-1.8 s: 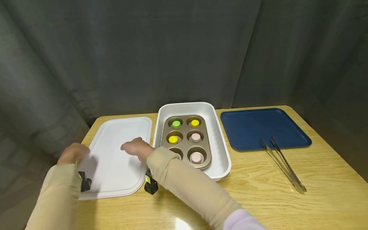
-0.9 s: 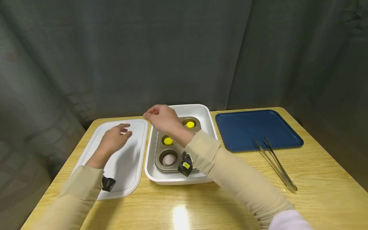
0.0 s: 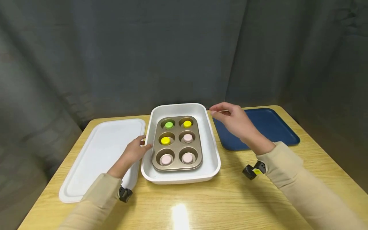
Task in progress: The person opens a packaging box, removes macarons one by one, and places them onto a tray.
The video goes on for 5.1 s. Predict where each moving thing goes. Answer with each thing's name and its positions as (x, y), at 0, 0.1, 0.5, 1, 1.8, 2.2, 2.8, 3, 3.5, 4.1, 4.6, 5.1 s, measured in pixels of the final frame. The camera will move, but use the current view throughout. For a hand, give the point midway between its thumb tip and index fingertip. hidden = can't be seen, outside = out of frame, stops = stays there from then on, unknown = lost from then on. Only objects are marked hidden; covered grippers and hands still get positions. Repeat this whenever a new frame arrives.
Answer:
metal tongs: hidden hidden (272, 163) (272, 163) (272, 161) (273, 161) (273, 153) (267, 144) (253, 132) (229, 135) (210, 144) (202, 151)

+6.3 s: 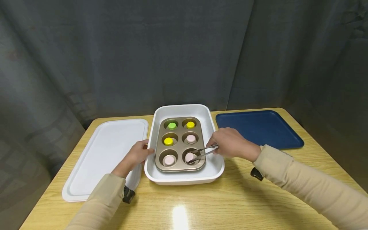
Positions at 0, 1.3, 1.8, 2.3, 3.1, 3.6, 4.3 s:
metal tongs: (205, 152) (204, 149) (217, 128) (234, 116) (238, 120) (239, 121) (233, 113)
pink macaron: (190, 158) (191, 153) (200, 128) (219, 114) (227, 118) stops
right hand: (214, 152) (214, 149) (227, 130) (243, 119) (247, 122) (248, 124) (244, 117)

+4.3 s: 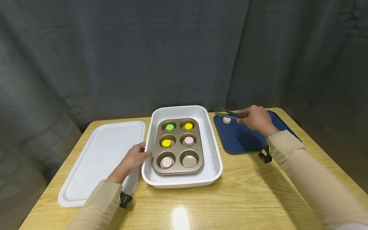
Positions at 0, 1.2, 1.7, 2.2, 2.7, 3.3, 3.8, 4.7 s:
metal tongs: (231, 114) (197, 134) (198, 137) (198, 138) (197, 138) (201, 132) (212, 119) (248, 114)
pink macaron: (189, 141) (189, 141) (189, 141) (188, 140) (188, 139) (189, 132) (198, 119) (237, 112)
right hand: (241, 118) (206, 135) (208, 138) (207, 137) (208, 137) (210, 132) (222, 122) (259, 116)

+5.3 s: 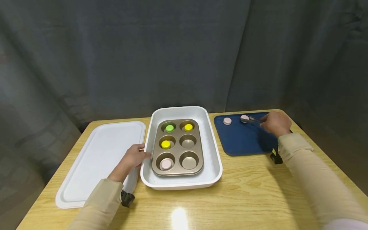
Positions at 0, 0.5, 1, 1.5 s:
metal tongs: (256, 121) (256, 121) (250, 113) (230, 110)
right hand: (266, 123) (267, 125) (262, 118) (243, 114)

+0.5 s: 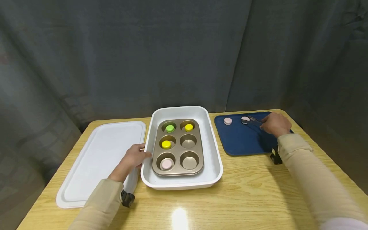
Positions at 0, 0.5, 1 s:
metal tongs: (256, 121) (251, 113) (231, 110)
right hand: (267, 125) (262, 118) (244, 114)

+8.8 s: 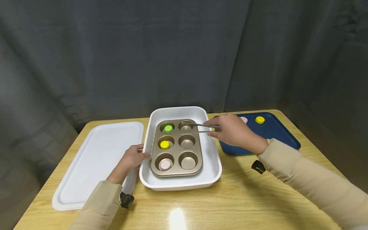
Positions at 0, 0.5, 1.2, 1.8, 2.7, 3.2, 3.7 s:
metal tongs: (201, 128) (180, 146) (176, 159) (176, 158) (175, 160) (178, 152) (193, 135)
pink macaron: (165, 164) (165, 164) (165, 164) (165, 164) (165, 164) (165, 157) (177, 138)
right hand: (209, 130) (188, 149) (184, 158) (184, 157) (189, 159) (188, 153) (200, 137)

